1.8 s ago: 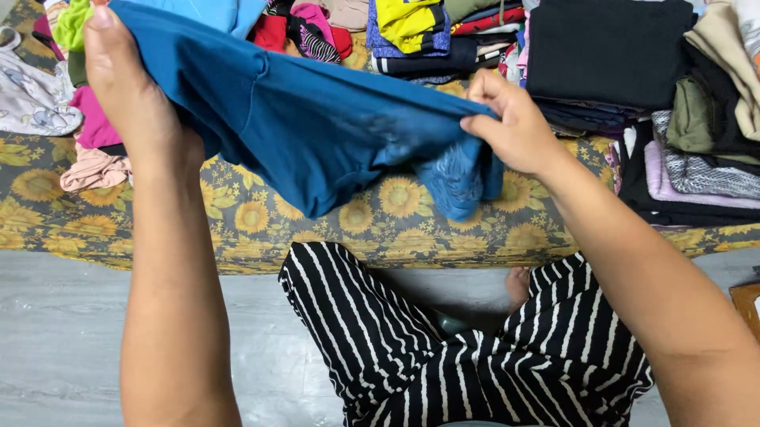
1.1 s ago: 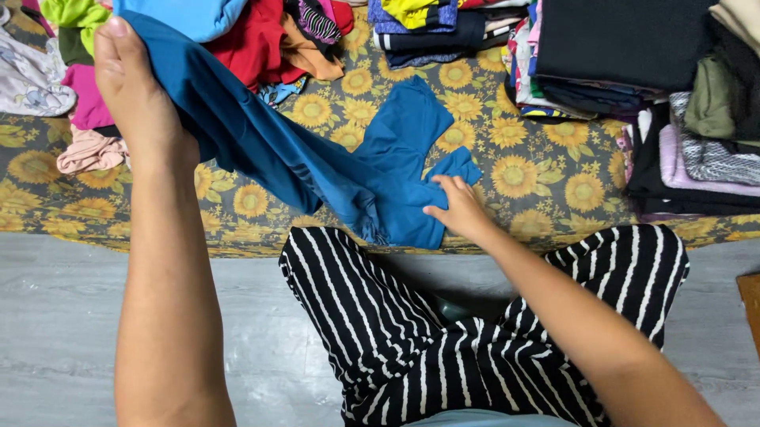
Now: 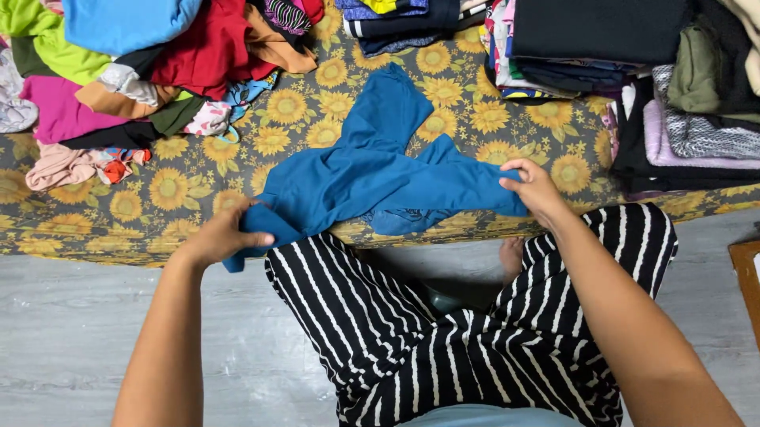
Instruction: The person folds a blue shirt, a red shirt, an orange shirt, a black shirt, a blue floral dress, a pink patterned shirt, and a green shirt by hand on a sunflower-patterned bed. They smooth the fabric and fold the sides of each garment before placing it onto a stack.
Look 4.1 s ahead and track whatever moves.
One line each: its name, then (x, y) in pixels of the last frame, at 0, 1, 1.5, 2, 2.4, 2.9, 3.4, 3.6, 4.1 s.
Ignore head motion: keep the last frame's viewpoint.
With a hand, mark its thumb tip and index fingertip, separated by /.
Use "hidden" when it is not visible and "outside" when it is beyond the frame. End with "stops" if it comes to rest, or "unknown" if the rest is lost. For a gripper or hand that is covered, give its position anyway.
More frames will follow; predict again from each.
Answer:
teal blue printed T-shirt: (374, 178) (385, 79) (372, 110) outside (360, 122) (367, 150) (360, 141) (361, 142) (385, 160)
left hand: (271, 238)/(266, 210) outside/(56, 125) (32, 18)/(86, 13) outside (191, 275)/(204, 251) (215, 269)/(221, 257) (229, 196)/(212, 189) (245, 221)/(228, 217) (247, 246)/(240, 244)

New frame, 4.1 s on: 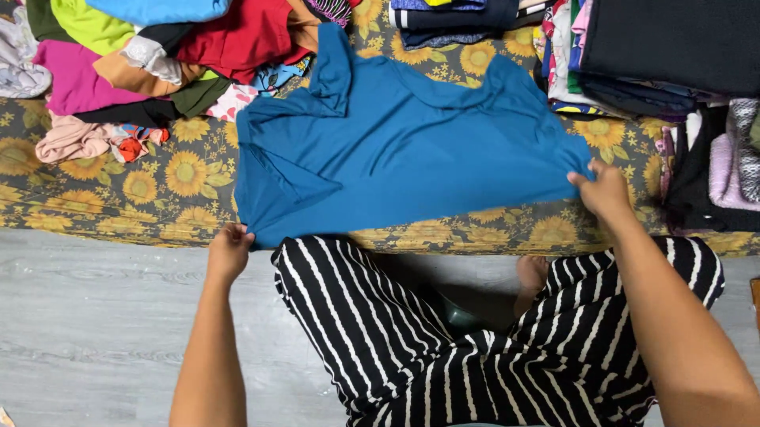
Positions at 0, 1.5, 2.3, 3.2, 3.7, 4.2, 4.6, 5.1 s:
teal blue printed T-shirt: (406, 154) (404, 175) (399, 185) (411, 189) (410, 191) (415, 193) (414, 192) (419, 188)
left hand: (252, 236)/(245, 232) (267, 111)/(238, 97) (280, 242)/(271, 224) (252, 152)/(245, 140) (267, 151)/(233, 137) (250, 151)/(242, 134) (249, 153)/(228, 137) (266, 152)/(255, 132)
right hand: (567, 176)/(589, 165) (518, 131)/(515, 119) (541, 172)/(536, 167) (577, 151)/(591, 149) (547, 135)/(558, 117) (598, 134)/(599, 131) (598, 133)/(603, 133) (578, 138)/(583, 133)

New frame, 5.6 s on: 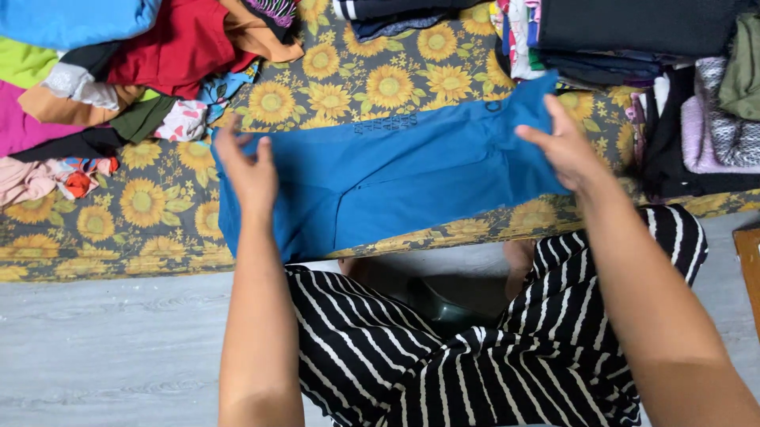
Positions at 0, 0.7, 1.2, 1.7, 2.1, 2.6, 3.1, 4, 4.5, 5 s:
teal blue printed T-shirt: (392, 176) (330, 188) (346, 184) (344, 185) (346, 186) (349, 184) (375, 162) (331, 186) (339, 184) (350, 186)
left hand: (267, 141)/(237, 115) (368, 184)/(351, 136) (346, 164)/(328, 161) (312, 134)/(313, 138) (332, 142)/(315, 125) (332, 157)/(307, 129) (387, 165)/(386, 145) (297, 167)/(279, 153) (295, 173)/(263, 142) (331, 129)/(332, 129)
right hand: (516, 132)/(540, 98) (407, 188)/(404, 155) (413, 192)/(421, 155) (414, 194)/(421, 157) (412, 189)/(418, 152) (414, 155)/(428, 117) (470, 124)/(487, 113) (345, 183)/(338, 157) (368, 185)/(392, 146) (386, 206)/(403, 174)

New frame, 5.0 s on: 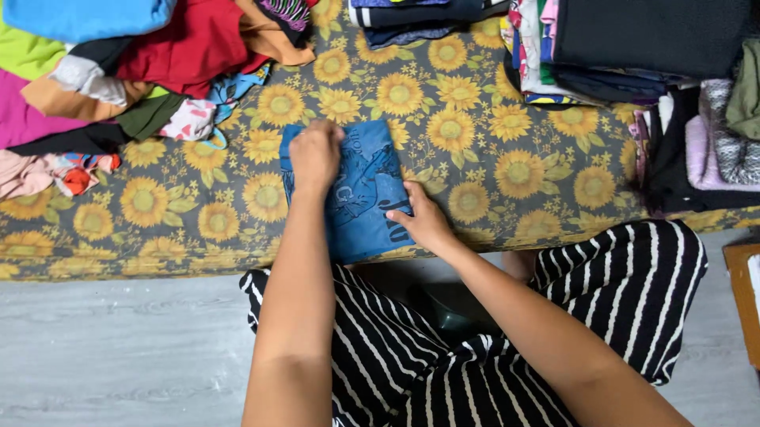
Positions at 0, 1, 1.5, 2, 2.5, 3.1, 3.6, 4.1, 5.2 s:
teal blue printed T-shirt: (354, 192) (357, 195) (355, 194) (357, 190) (402, 87) (419, 142) (420, 162) (663, 39) outside
left hand: (338, 135)/(338, 135) (341, 131)/(332, 126) (363, 115)/(360, 116) (341, 109)/(341, 105) (309, 111)/(326, 108) (375, 166)/(349, 150) (406, 199)/(389, 209) (602, 90)/(574, 36) outside
right hand: (389, 213)/(407, 182) (391, 221)/(402, 186) (389, 223)/(401, 188) (376, 188)/(381, 175) (428, 158)/(407, 122) (435, 206)/(448, 176) (472, 175)/(469, 171) outside outside

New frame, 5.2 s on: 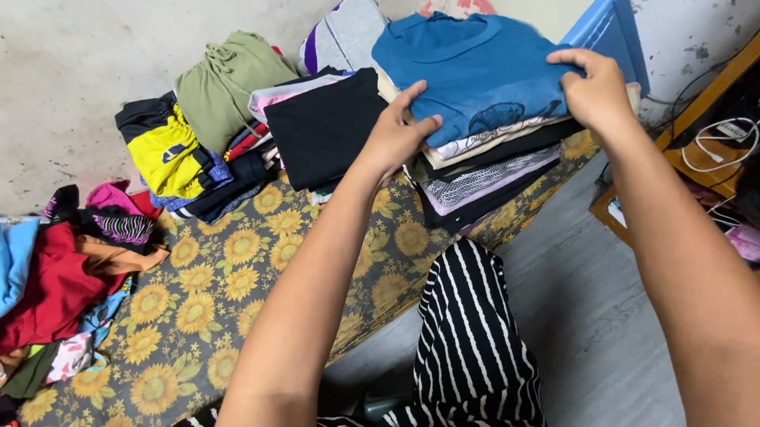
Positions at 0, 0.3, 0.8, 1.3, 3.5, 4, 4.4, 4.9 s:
teal blue printed T-shirt: (481, 74) (437, 62) stops
red printed T-shirt: (50, 287) (50, 287) (50, 287) (50, 287) (134, 248) (153, 242) (256, 258) (299, 297)
left hand: (439, 124)/(424, 87) (372, 141)/(355, 115) (168, 325)/(159, 320) (171, 327)/(169, 319) (223, 302)/(181, 289) (228, 318)/(184, 312) (186, 345)/(172, 332) (280, 361)/(287, 355)
right hand: (571, 76)/(553, 52) (525, 58)/(523, 26) (274, 221)/(265, 212) (178, 316)/(172, 310) (122, 117)/(136, 129) (137, 127)/(163, 142) unknown

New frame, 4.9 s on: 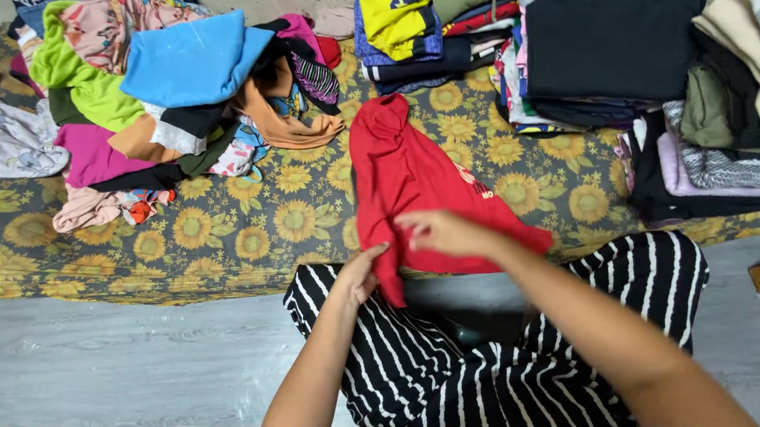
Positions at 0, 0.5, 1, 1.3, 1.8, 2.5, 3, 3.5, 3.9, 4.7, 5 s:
red printed T-shirt: (427, 196) (436, 203) (380, 167) (403, 151) (396, 122) (402, 199) (392, 181) (400, 177) (406, 176) (402, 181) (406, 185)
left hand: (384, 242)/(386, 241) (408, 181)/(408, 164) (171, 142)/(192, 117) (181, 48)/(199, 50) (230, 204)/(225, 176) (319, 271)/(325, 256) (314, 230)/(306, 212) (309, 227)/(291, 211) (290, 210)/(288, 208) (307, 222)/(286, 210) (323, 183)/(302, 164)
right hand: (411, 242)/(396, 217) (439, 238)/(446, 205) (607, 128)/(595, 118) (587, 41)/(583, 42) (591, 110)/(565, 105) (526, 199)/(518, 195) (496, 168)/(510, 157) (514, 169)/(522, 162) (522, 154)/(528, 143) (515, 188)/(525, 156) (474, 160)/(476, 137)

